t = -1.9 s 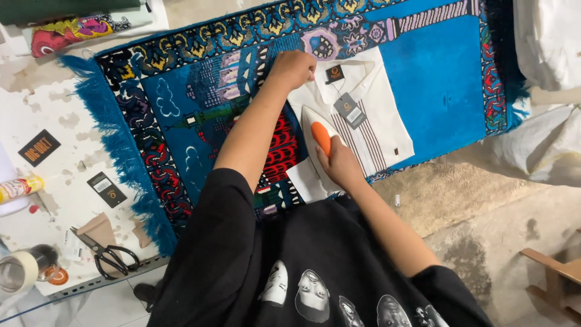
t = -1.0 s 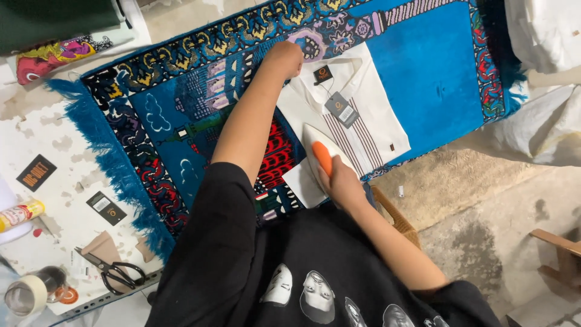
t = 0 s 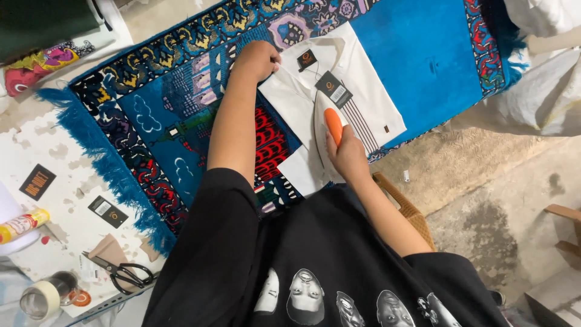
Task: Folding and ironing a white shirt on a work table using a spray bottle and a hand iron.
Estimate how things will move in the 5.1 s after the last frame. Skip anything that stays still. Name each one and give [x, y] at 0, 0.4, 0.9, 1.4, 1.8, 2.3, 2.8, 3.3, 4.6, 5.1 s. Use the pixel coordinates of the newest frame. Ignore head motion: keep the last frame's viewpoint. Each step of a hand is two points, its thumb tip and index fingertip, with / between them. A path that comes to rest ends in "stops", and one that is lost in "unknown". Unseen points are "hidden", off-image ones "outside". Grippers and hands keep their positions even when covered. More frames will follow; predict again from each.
white iron with orange handle: [330, 129] [331, 142] [348, 165] [336, 138] [341, 139] [369, 195] [392, 156] [378, 99] [433, 140] [409, 126]
left hand: [278, 67]/[279, 65] [279, 66]/[279, 63] [279, 62]/[278, 61] [275, 63]/[277, 64] [275, 63]/[277, 65] [279, 175]/[272, 169] [304, 186]/[282, 185] [308, 185]/[287, 187] [310, 182]/[288, 186] [309, 180]/[302, 184]
right hand: [329, 136]/[340, 140] [327, 149]/[341, 151] [350, 182]/[359, 179] [332, 154]/[342, 153] [341, 152]/[348, 149] [377, 211]/[377, 201] [392, 150]/[395, 140] [370, 79]/[380, 82] [432, 130]/[437, 133] [404, 116]/[415, 114]

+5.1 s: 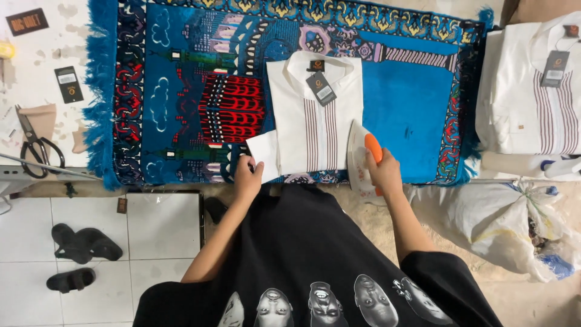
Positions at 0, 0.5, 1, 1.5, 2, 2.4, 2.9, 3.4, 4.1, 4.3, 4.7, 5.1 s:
white iron with orange handle: [364, 158] [391, 155] [371, 158] [312, 151] [360, 173] [437, 133] [435, 140] stops
folded white shirt with stripes: [315, 116] [318, 116] [316, 115] [316, 115] [316, 115] [317, 117] [323, 118] [336, 125] [336, 155] [334, 149] [418, 104] outside
left hand: [262, 163]/[255, 164] [300, 146]/[292, 141] [293, 176]/[288, 150] [289, 173]/[284, 148] [288, 172]/[284, 147] [283, 148]/[271, 140] [300, 146]/[294, 138] [330, 160]/[320, 151] [295, 136]/[321, 140] [297, 127]/[322, 137] [339, 83]/[355, 104] outside/[498, 35]
right hand: [366, 154]/[375, 160] [397, 143]/[404, 152] [376, 156]/[380, 157] [309, 147]/[325, 150] [358, 174]/[371, 179] [440, 146]/[452, 137] [420, 149]/[434, 138] [362, 166]/[340, 168] [344, 190]/[350, 187] [347, 202]/[356, 189] [444, 210]/[449, 192] outside

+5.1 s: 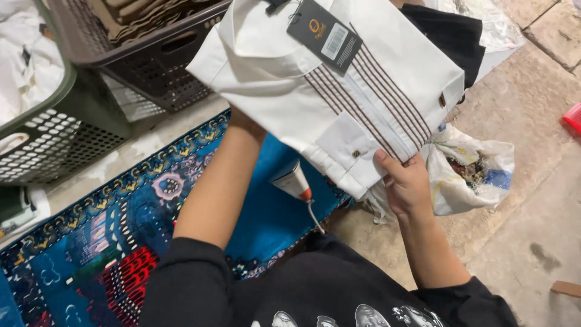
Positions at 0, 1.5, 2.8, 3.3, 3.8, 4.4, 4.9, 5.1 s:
folded white shirt with stripes: [331, 86] [344, 93] [346, 89] stops
left hand: [240, 82]/[266, 100] [316, 91]/[289, 95] [332, 218]/[334, 221] [264, 288]/[282, 285] [244, 306]/[249, 307] [214, 315]/[214, 312] [151, 284]/[155, 280] [99, 242]/[102, 239]
right hand: [376, 146]/[388, 128] [406, 86]/[414, 79] [376, 247]/[376, 254] unknown

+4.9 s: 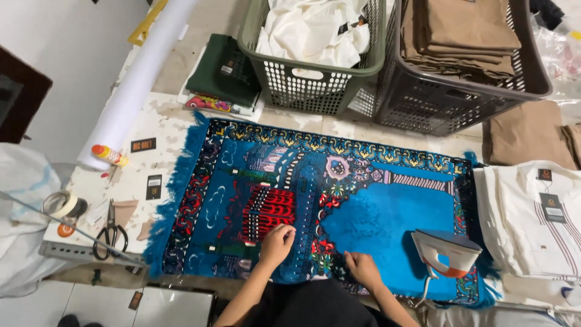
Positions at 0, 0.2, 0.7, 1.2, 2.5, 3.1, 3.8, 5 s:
loose white shirt with stripes: [310, 38] [310, 38] [310, 38] [311, 44] [306, 20] [308, 57] [300, 197] [317, 195]
crumpled white shirt: hidden hidden hidden hidden hidden outside [256, 194] [246, 187]
left hand: [293, 231]/[295, 230] [295, 175]/[296, 175] [313, 54]/[307, 62] [316, 60]/[309, 69] [317, 57]/[302, 37] [304, 64]/[301, 46] [304, 240]/[309, 228] [278, 240]/[258, 226]
right hand: [344, 252]/[355, 269] [335, 197]/[336, 207] [346, 58]/[344, 59] [337, 66]/[335, 60] [327, 52]/[325, 45] [345, 147]/[347, 132] [340, 210]/[325, 206] [314, 276]/[328, 262]

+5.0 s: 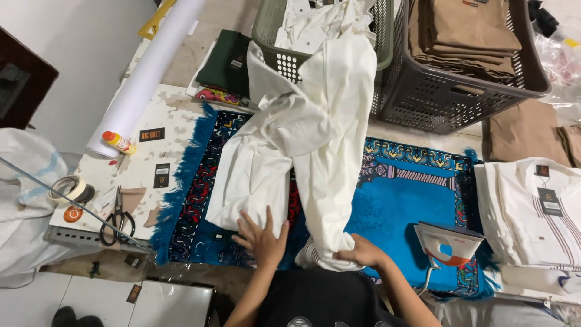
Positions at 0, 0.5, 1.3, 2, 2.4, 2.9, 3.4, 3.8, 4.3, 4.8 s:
loose white shirt with stripes: [334, 168] [335, 192] [367, 168] [353, 164] [346, 144] [345, 89] [345, 89] [341, 165] [351, 168] [364, 187]
crumpled white shirt: [259, 168] [253, 177] [310, 202] [307, 241] [306, 232] [316, 199] [335, 104] [333, 45] [328, 95] [328, 95]
left hand: [288, 221]/[267, 209] [319, 233]/[316, 226] [309, 257]/[311, 249] [312, 236]/[307, 222] [287, 230]/[294, 232] [293, 208]/[294, 191] [295, 134]/[286, 109] [321, 205]/[308, 198] [323, 219]/[312, 214] [315, 225]/[308, 226]
right hand: [323, 255]/[336, 244] [325, 239]/[334, 232] [325, 190]/[346, 159] [342, 158]/[367, 130] [365, 159]/[393, 133] [371, 139]/[401, 117] [361, 42]/[392, 13] [351, 60]/[362, 43] [349, 220]/[347, 213] [438, 253]/[475, 260]

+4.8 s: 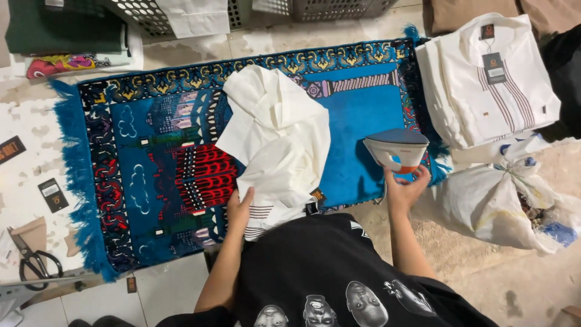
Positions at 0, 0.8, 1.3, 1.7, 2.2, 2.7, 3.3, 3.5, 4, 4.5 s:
white iron with orange handle: [397, 153] [440, 161] [448, 160] stops
loose white shirt with stripes: [275, 145] [264, 175] [190, 216] [132, 244] [192, 206] [178, 222] [239, 245] [232, 256] [122, 286] outside
left hand: [253, 186]/[249, 187] [180, 223]/[183, 219] [211, 220]/[161, 214] [88, 240]/[89, 234] [89, 261]/[86, 259] [151, 222]/[143, 235] [158, 282]/[189, 282] [193, 274]/[207, 268] outside outside
right hand: [386, 168]/[421, 165] [429, 180]/[463, 171] [352, 206]/[354, 202] [240, 178]/[255, 177] [325, 200]/[330, 199] [289, 203]/[286, 178] [323, 243]/[326, 226] [289, 177]/[278, 145] [356, 114]/[352, 102] [356, 91]/[378, 85]

